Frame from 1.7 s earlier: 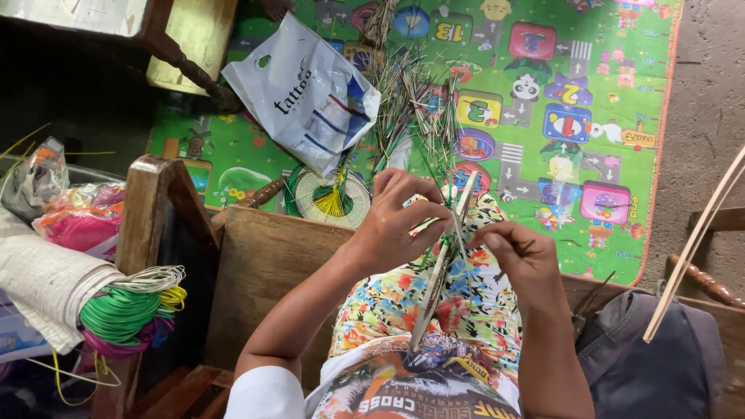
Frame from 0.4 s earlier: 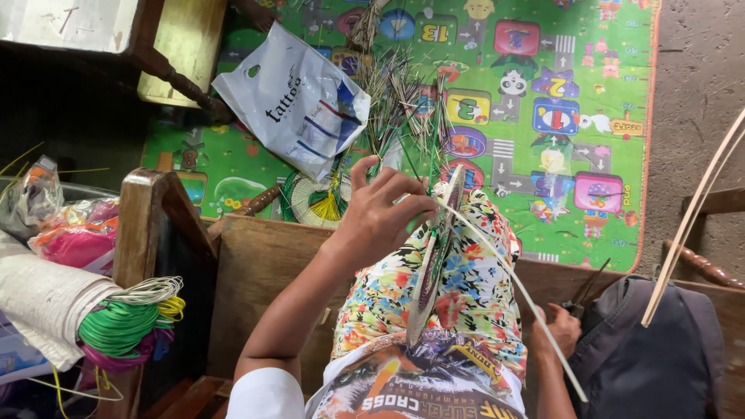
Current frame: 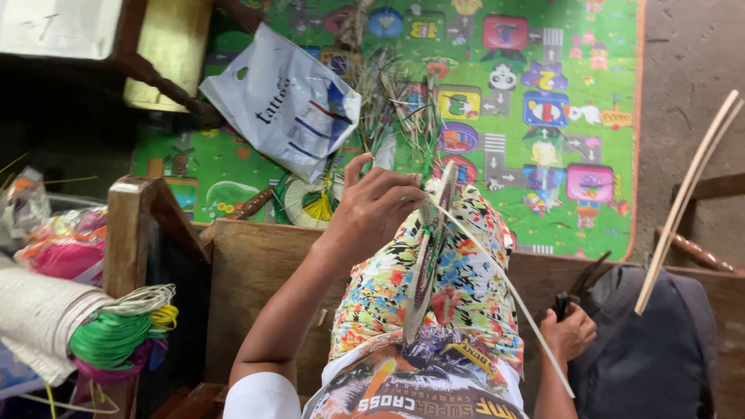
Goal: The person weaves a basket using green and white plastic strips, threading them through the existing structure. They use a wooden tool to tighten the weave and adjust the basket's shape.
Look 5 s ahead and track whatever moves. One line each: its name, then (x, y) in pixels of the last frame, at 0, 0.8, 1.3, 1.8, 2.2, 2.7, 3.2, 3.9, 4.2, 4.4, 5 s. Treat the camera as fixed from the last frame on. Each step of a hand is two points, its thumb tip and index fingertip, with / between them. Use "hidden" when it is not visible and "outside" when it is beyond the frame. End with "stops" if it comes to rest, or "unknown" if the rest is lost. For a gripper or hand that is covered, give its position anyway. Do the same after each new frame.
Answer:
round woven basket piece with green and white strips: (425, 263) (417, 271) (414, 272) (405, 274) (407, 274) (397, 277) (397, 277) (410, 273) stops
curved knife with dark wooden handle: (568, 298) (586, 257) (506, 232) (482, 202) (489, 198) (523, 234) (647, 182) (471, 185) (467, 182) stops
left hand: (421, 201)/(422, 199) (418, 185)/(417, 185) (409, 237)/(396, 225) (394, 223)/(385, 231) (395, 227)/(393, 241) (312, 195)/(327, 201) (395, 186)/(398, 158) (425, 188)/(422, 176) (423, 187)/(421, 178) (422, 193)/(420, 185) (418, 199)/(417, 193)
right hand: (551, 311)/(572, 304) (592, 263)/(588, 244) (493, 248)/(481, 237) (446, 212)/(430, 187) (445, 212)/(431, 192) (505, 257)/(486, 223) (617, 202)/(603, 186) (448, 202)/(435, 189) (447, 201)/(430, 184) stops

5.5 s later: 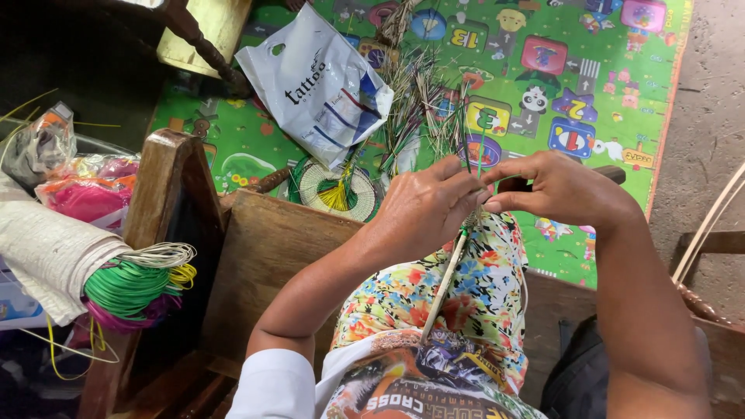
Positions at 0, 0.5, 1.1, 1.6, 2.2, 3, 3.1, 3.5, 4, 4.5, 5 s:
curved knife with dark wooden handle: (524, 186) (534, 186) (648, 166) (555, 173) (501, 180) (500, 145) (518, 150) (491, 166) (497, 128) (560, 109) (582, 152)
left hand: (483, 195)/(473, 193) (460, 201)/(466, 205) (426, 124)/(418, 84) (493, 189)/(491, 188) (498, 71)/(484, 68) (487, 178)/(484, 176) (482, 157)/(474, 158) (480, 121)/(470, 125) (479, 158)/(487, 144) (470, 140)/(472, 138) (443, 172)/(450, 153)
right hand: (492, 205)/(480, 189) (485, 207)/(476, 193) (656, 144)/(648, 157) (550, 161)/(542, 145) (469, 173)/(469, 144) (499, 147)/(495, 124) (518, 144)/(514, 114) (474, 162)/(471, 150) (492, 130)/(495, 103) (548, 106)/(545, 92) (574, 155)/(580, 156)

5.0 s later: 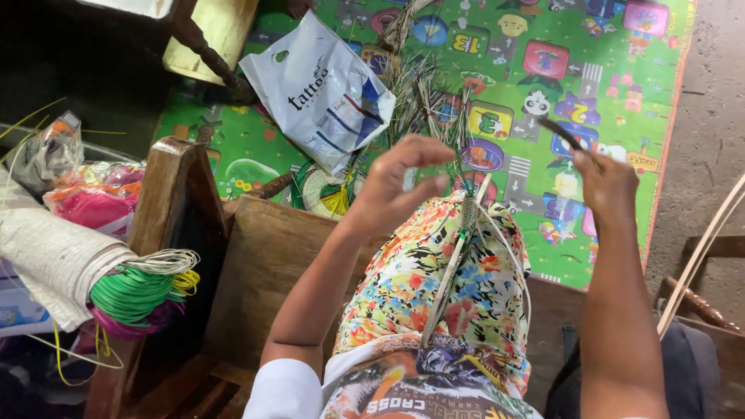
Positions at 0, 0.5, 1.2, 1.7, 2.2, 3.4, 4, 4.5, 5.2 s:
round woven basket piece with green and white strips: (451, 270) (466, 263) (468, 259) (468, 253) (455, 256) (454, 261) (452, 261) (450, 262) (445, 262)
curved knife with dark wooden handle: (584, 156) (578, 327) (571, 325) stops
thin pointed wooden stick tool: hidden hidden hidden (539, 316) (484, 246) (472, 230) hidden hidden hidden
left hand: (445, 176)/(452, 158) (477, 192)/(478, 178) (477, 146)/(479, 138) (470, 149)/(481, 146) (463, 153)/(474, 144) (465, 156)/(474, 148) (462, 159)/(469, 154) (459, 158)/(466, 155) (449, 159)/(455, 155)
right hand: (577, 158)/(583, 159) (578, 324)/(582, 325) (515, 335)/(514, 334) (540, 278)/(539, 276) (474, 183)/(476, 203) (476, 182)/(473, 196) (472, 181)/(468, 198) (468, 179)/(468, 196) (458, 174)/(454, 182)

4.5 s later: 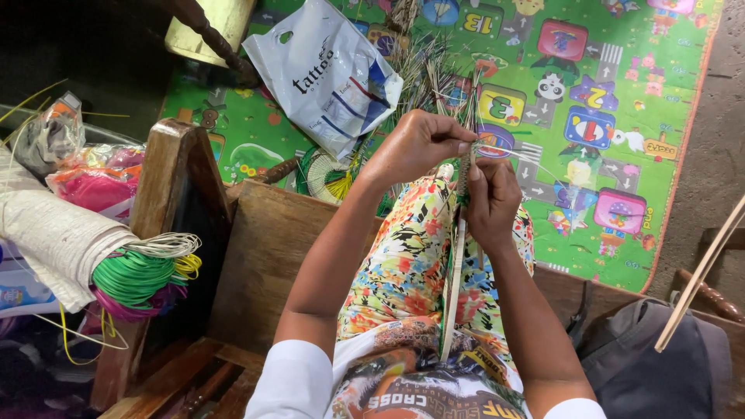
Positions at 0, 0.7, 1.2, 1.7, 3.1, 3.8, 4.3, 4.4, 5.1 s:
thin pointed wooden stick tool: hidden hidden (472, 222) (469, 222) (469, 235) (470, 220) (466, 235) (466, 238) (461, 257)
left hand: (467, 144)/(475, 141) (456, 145)/(463, 141) (466, 144)/(468, 138) (456, 204)/(452, 199) (448, 134)/(443, 133) (455, 139)/(451, 128) (459, 144)/(455, 140) (459, 144)/(456, 140) (452, 144)/(458, 132)
right hand: (476, 167)/(475, 184) (466, 162)/(461, 170) (468, 159)/(468, 180) (464, 157)/(463, 181) (454, 167)/(459, 196) (472, 172)/(454, 187) (449, 174)/(463, 181) (452, 164)/(457, 180) (464, 212)/(464, 217)

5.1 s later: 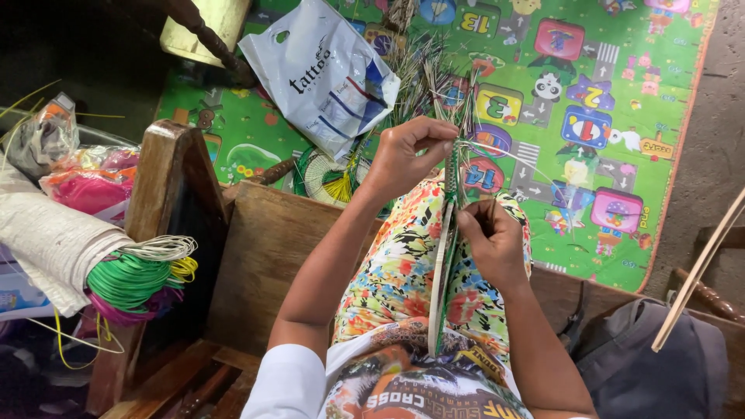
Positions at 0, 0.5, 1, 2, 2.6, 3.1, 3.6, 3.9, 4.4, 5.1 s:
thin pointed wooden stick tool: (459, 258) (461, 232) (463, 214) (471, 237) (477, 237) (468, 219) hidden hidden hidden hidden
left hand: (450, 145)/(455, 133) (444, 155)/(455, 136) (451, 139)/(452, 133) (450, 137)/(451, 135) (451, 137)/(451, 134) (445, 136)/(446, 132) (431, 165)/(432, 184) (441, 191)/(444, 193) (441, 164)/(437, 158) (433, 146)/(426, 146)
right hand: (462, 214)/(461, 219) (451, 195)/(460, 199) (474, 178)/(468, 175) (457, 175)/(457, 199) (454, 171)/(454, 185) (453, 163)/(456, 181) (453, 162)/(455, 181) (449, 164)/(455, 179) (445, 169)/(450, 183) (440, 173)/(446, 188)

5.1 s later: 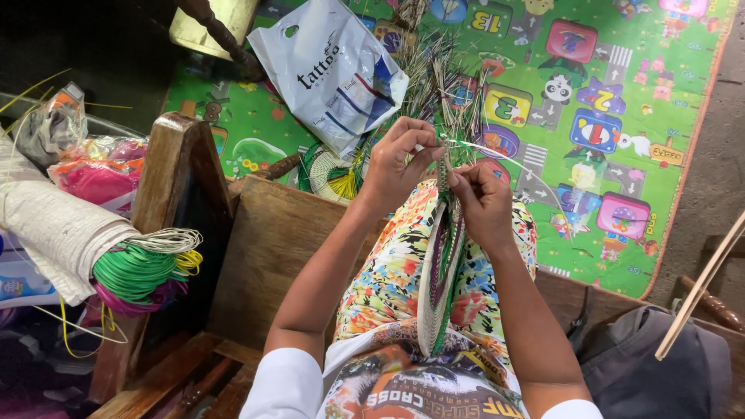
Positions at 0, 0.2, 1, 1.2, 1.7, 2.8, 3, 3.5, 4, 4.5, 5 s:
left hand: (443, 148)/(436, 148) (440, 146)/(435, 147) (441, 150)/(436, 151) (443, 154)/(437, 147) (443, 165)/(431, 156) (435, 173)/(421, 162) (436, 154)/(436, 128) (432, 147)/(435, 131) (422, 142)/(428, 132) stops
right hand: (448, 175)/(454, 191) (449, 176)/(455, 191) (449, 177)/(454, 193) (452, 176)/(456, 194) (465, 175)/(458, 191) (459, 181)/(460, 200) (460, 175)/(460, 193) (450, 175)/(451, 190) (445, 176)/(448, 193) stops

